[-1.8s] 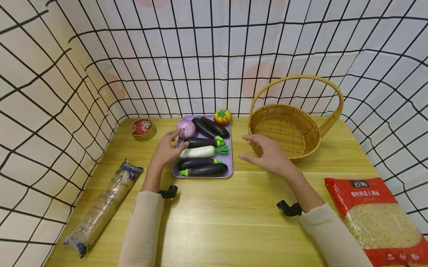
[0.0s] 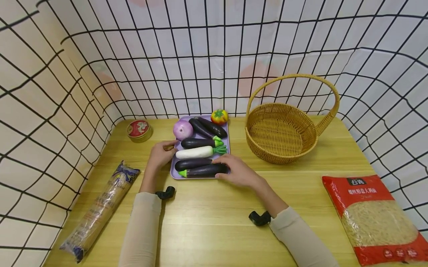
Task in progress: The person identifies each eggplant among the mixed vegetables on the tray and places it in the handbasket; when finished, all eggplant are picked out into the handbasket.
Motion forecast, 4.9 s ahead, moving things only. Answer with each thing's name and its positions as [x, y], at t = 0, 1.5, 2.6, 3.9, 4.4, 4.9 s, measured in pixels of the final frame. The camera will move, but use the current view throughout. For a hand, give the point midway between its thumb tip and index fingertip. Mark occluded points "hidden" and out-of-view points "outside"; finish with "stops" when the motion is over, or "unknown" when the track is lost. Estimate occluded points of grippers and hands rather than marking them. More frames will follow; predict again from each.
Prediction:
dark purple eggplant with green stem: [203, 171] [256, 141] [277, 122] stops
right hand: [217, 169] [269, 142] [289, 123] [281, 127] [263, 138] [242, 147]

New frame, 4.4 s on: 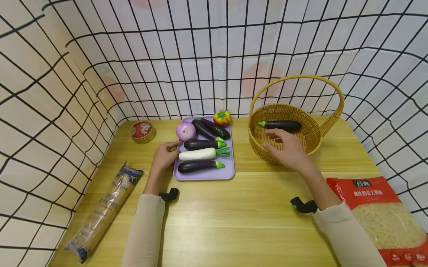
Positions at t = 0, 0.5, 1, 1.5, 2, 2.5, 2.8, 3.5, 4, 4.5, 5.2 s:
dark purple eggplant with green stem: [199, 165] [199, 165] [199, 165] [199, 165] [199, 165] [200, 166] [205, 163] [244, 141] [274, 129] stops
right hand: [266, 139] [245, 148] [229, 156] [219, 162] [214, 165] [213, 165] [219, 162] [259, 142] [288, 131] stops

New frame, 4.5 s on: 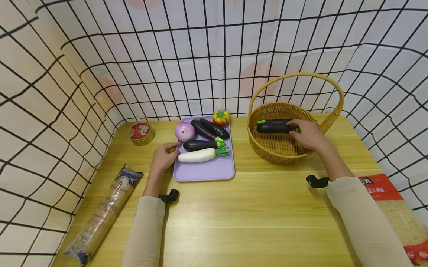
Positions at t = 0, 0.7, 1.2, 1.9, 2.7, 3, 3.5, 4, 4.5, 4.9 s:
right hand: [290, 129] [289, 130] [283, 129] [248, 137] [227, 141] [222, 141] [216, 141] [214, 143] [215, 143] [220, 139]

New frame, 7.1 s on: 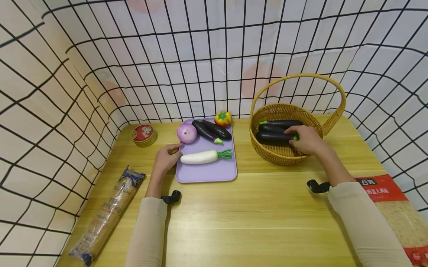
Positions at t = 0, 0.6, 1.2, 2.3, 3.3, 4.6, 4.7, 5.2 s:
dark purple eggplant with green stem: [206, 132] [206, 132] [206, 132] [206, 132] [205, 132] [219, 129] [225, 127] [254, 131]
right hand: [289, 137] [287, 135] [266, 133] [227, 139] [215, 139] [236, 135] [242, 134] [273, 137]

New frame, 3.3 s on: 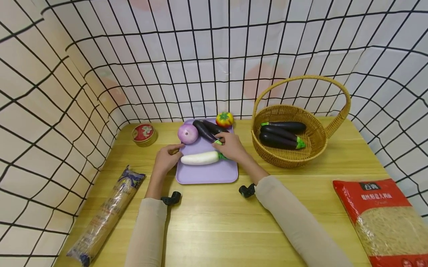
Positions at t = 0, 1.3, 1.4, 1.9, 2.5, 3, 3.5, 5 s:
dark purple eggplant with green stem: [207, 133] [221, 130] [226, 128] [257, 133] [281, 140] [281, 148] [284, 152] [284, 152]
right hand: [216, 140] [238, 136] [244, 136] [276, 139] [299, 144] [299, 150] [296, 146] [234, 136]

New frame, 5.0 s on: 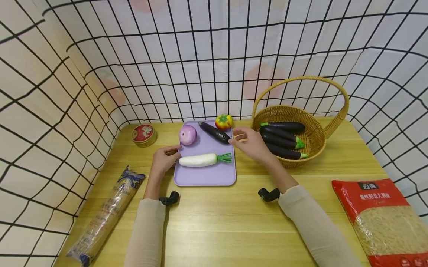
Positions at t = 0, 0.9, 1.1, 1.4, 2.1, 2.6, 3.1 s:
slender glossy dark eggplant: [215, 133] [215, 132] [215, 132] [214, 133] [218, 133] [222, 131] [244, 136]
right hand: [233, 136] [224, 134] [223, 134] [222, 136] [228, 136] [235, 134] [258, 138]

